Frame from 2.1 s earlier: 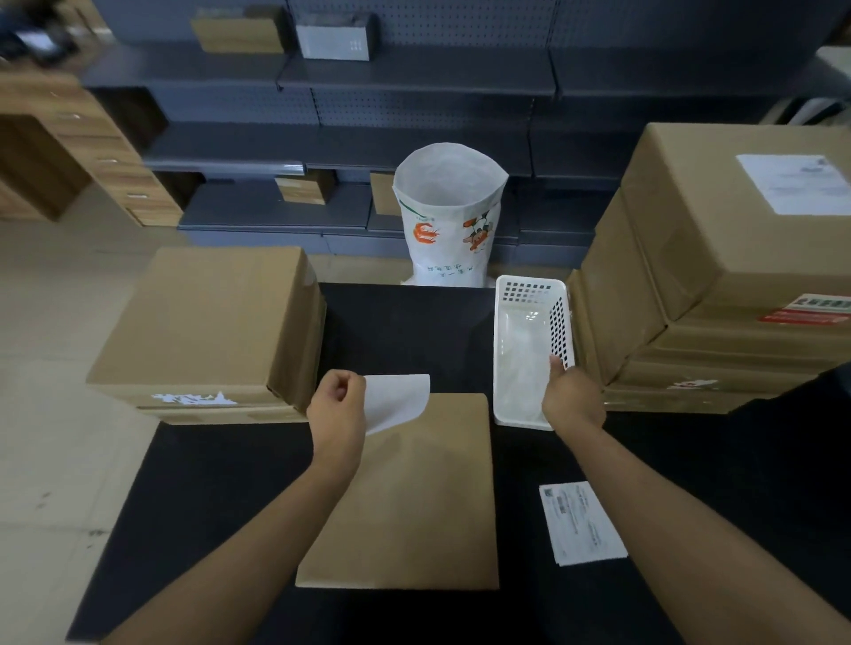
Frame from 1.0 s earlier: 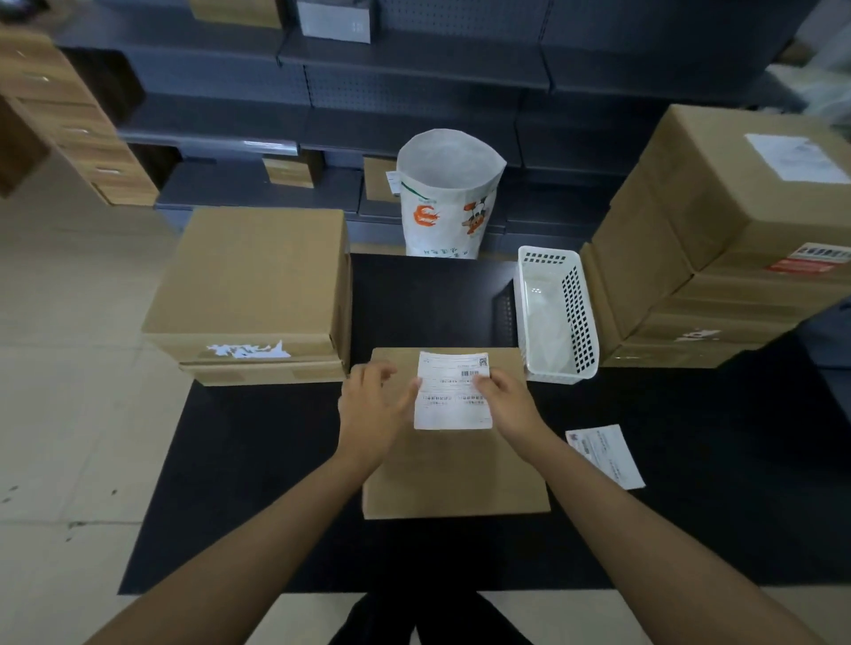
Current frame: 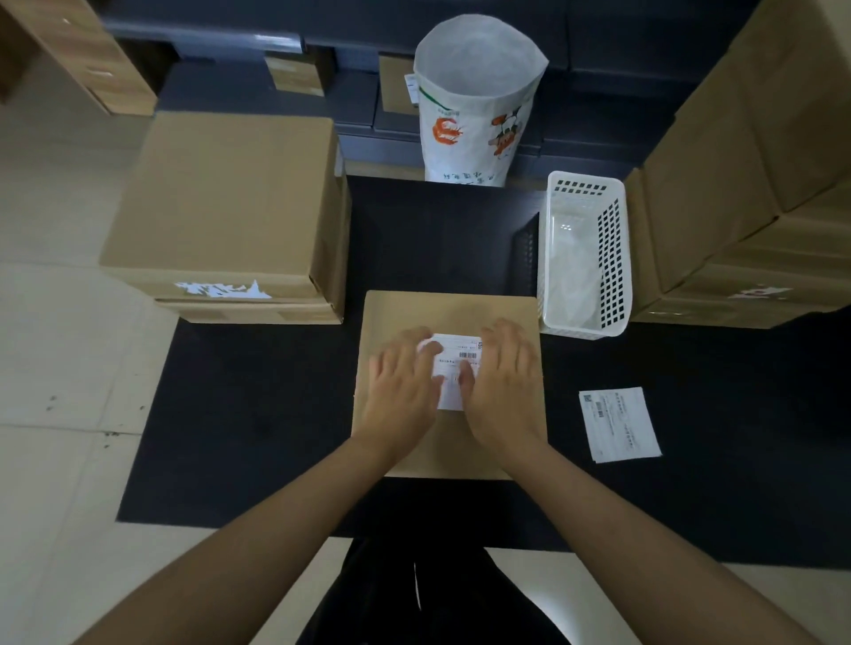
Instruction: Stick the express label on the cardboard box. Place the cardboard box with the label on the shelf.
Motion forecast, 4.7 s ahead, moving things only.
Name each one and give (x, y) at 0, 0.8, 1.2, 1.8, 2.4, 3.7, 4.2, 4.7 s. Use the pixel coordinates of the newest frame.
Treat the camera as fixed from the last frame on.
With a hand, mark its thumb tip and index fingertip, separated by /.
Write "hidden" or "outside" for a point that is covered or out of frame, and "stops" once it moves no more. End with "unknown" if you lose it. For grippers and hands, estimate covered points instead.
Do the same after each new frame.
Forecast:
plain cardboard box: (449, 386) (449, 386) (449, 386) (449, 388) (461, 400) outside outside outside
white express label: (452, 370) (448, 372) (448, 372) (447, 377) (463, 392) outside outside outside
left hand: (441, 374)/(435, 347) (422, 376)/(415, 334) (430, 393)/(418, 348) (380, 415)/(338, 380) (392, 449)/(359, 418) outside/(843, 527) outside outside/(831, 290)
right hand: (465, 362)/(484, 332) (475, 371)/(500, 332) (457, 388)/(474, 342) (526, 402)/(561, 393) (547, 437)/(563, 431) outside outside outside

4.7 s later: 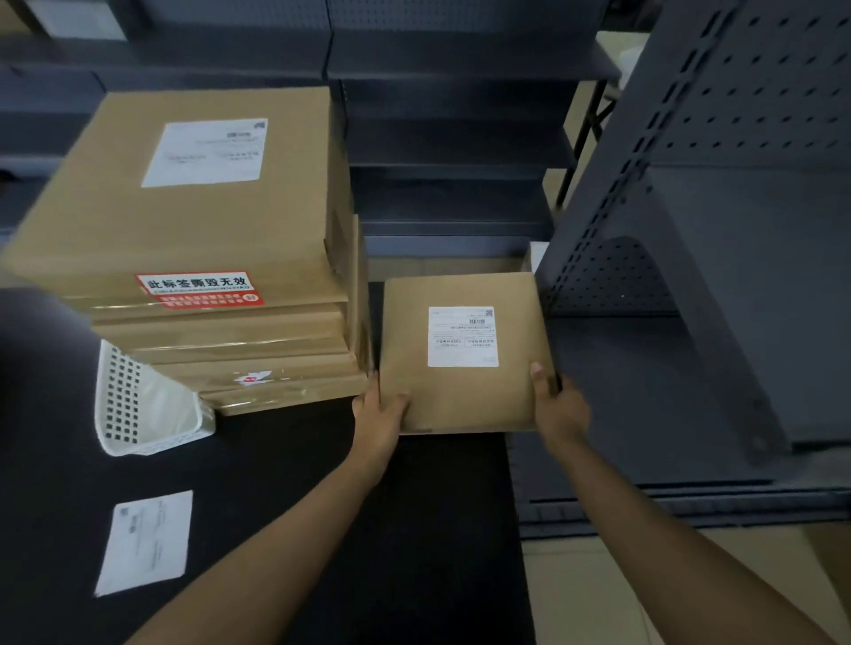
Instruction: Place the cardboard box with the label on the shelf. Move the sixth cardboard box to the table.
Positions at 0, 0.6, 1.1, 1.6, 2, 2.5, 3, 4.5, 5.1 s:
plain cardboard box: (464, 351) (446, 349) (447, 344) (444, 349) (444, 363) stops
white express label: (463, 336) (445, 335) stops
left hand: (406, 388)/(374, 365) (394, 386)/(361, 373) (398, 377)/(362, 370) (354, 437)/(336, 395) (256, 541)/(254, 485) outside outside outside outside
right hand: (539, 361)/(545, 373) (518, 356)/(528, 363) (516, 351)/(536, 359) (498, 426)/(514, 398) (380, 525)/(382, 482) outside/(65, 616) outside outside outside

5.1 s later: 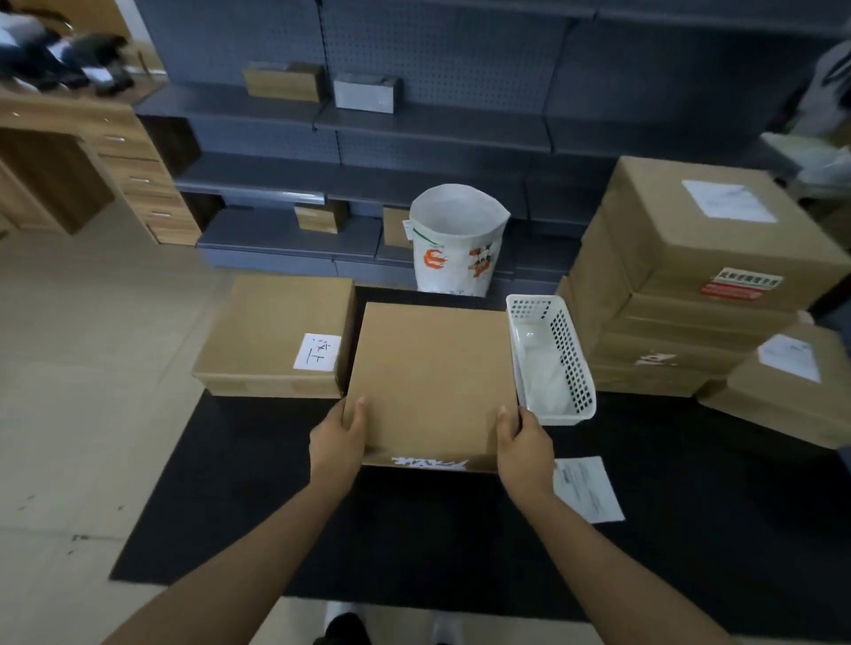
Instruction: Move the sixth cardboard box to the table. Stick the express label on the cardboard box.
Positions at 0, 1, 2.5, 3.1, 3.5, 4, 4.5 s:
cardboard box with torn sticker: (432, 383) (436, 450) stops
white express label: (588, 488) (588, 482) (598, 445) (538, 423) (442, 415) (407, 410) (406, 404)
left hand: (361, 398)/(366, 406) (409, 442)/(402, 419) (593, 446)/(592, 446) (511, 421)/(493, 412) (408, 403)/(411, 398) (368, 395)/(366, 387) (370, 388)/(369, 383)
right hand: (507, 404)/(507, 410) (549, 482)/(560, 463) (652, 436)/(640, 467) (586, 423)/(577, 417) (490, 410)/(486, 412) (446, 408)/(438, 412) (449, 406)/(443, 409)

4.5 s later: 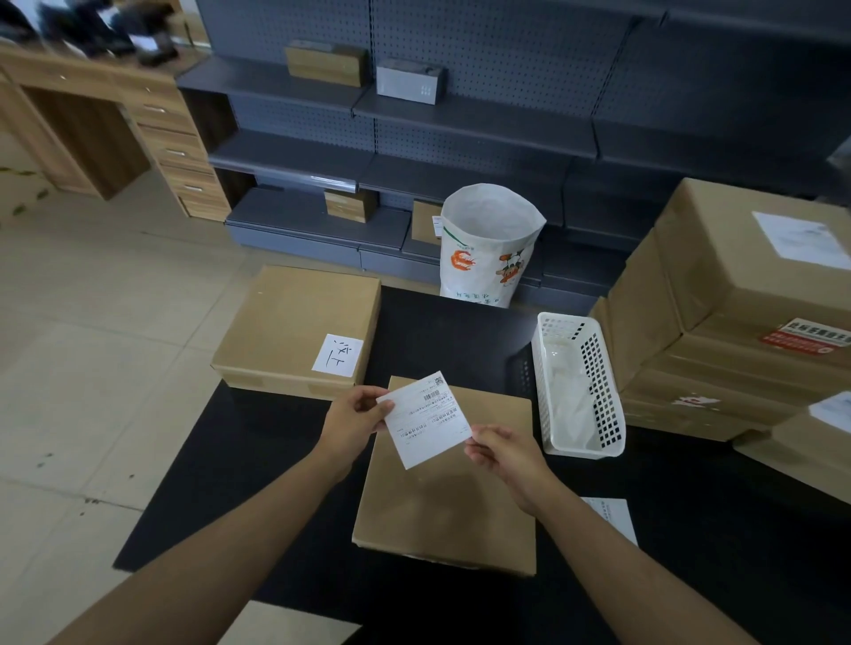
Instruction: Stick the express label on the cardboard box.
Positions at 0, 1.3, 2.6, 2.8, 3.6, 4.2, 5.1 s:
white express label: (424, 419) (419, 428) (444, 442) (461, 427) (453, 372) (471, 384) (458, 408)
left hand: (390, 403)/(388, 397) (385, 414)/(385, 409) (447, 436)/(450, 438) (429, 412)/(432, 417) (431, 360)/(439, 367) (465, 367)/(473, 372) (429, 394)/(412, 388)
right hand: (470, 431)/(463, 433) (467, 444)/(460, 453) (452, 438)/(449, 446) (490, 436)/(475, 437) (603, 375)/(600, 379) (606, 380)/(618, 383) (481, 402)/(471, 404)

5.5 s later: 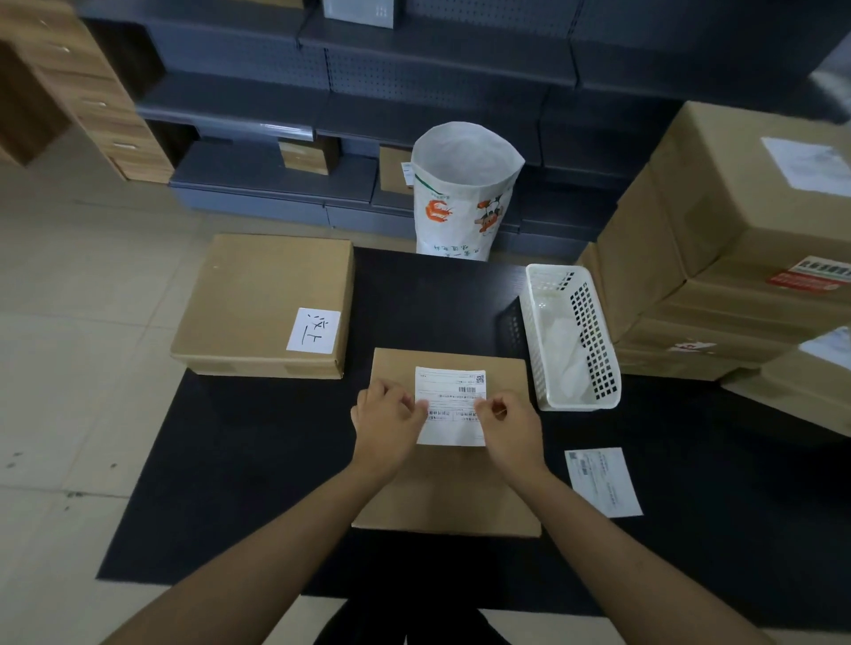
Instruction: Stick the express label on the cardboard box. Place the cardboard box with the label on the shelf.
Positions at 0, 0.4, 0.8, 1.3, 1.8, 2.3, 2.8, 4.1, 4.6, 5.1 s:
cardboard box with torn sticker: (448, 443) (448, 443) (448, 443) (448, 443) (448, 443) (448, 443) (448, 443) (523, 517) (757, 552) (845, 479)
white express label: (449, 406) (447, 413) (447, 416) (447, 419) (447, 419) (447, 419) (447, 419) (540, 497) (827, 552) outside
left hand: (423, 396)/(412, 407) (425, 406)/(410, 413) (443, 422)/(442, 387) (442, 420)/(438, 379) (424, 410)/(398, 375) (419, 439)/(396, 401) (432, 482)/(410, 432) (494, 570)/(444, 524) (802, 617)/(731, 565) outside
right hand: (478, 397)/(482, 412) (472, 405)/(478, 419) (450, 407)/(455, 369) (453, 415)/(458, 375) (473, 407)/(487, 376) (468, 438)/(490, 400) (473, 462)/(493, 423) (656, 573)/(625, 547) outside outside

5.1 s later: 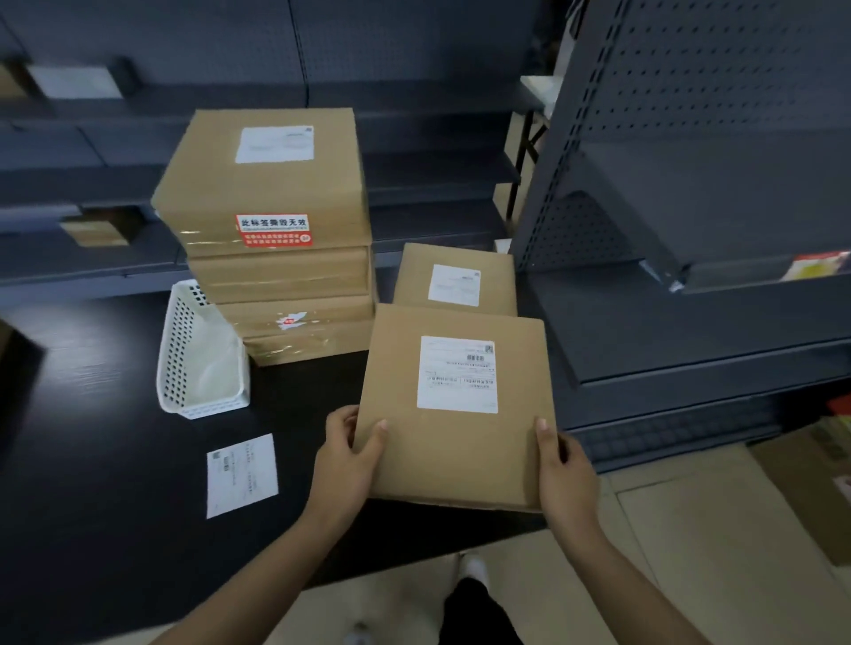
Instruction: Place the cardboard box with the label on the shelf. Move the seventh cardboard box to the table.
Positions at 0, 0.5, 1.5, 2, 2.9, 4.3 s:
cardboard box with torn sticker: (456, 404) (461, 287) stops
cardboard box with handwritten note: (7, 348) (7, 348) (7, 348) (7, 348) (7, 348) (73, 397)
white express label: (457, 374) (469, 250) (462, 245) stops
left hand: (382, 424)/(362, 408) (420, 275)/(410, 269) (404, 344)/(389, 335) (213, 467)/(211, 452) outside outside
right hand: (546, 421)/(542, 429) (537, 280)/(533, 302) (529, 380)/(530, 388) (353, 439)/(351, 427) (31, 458)/(43, 443) outside/(3, 403)

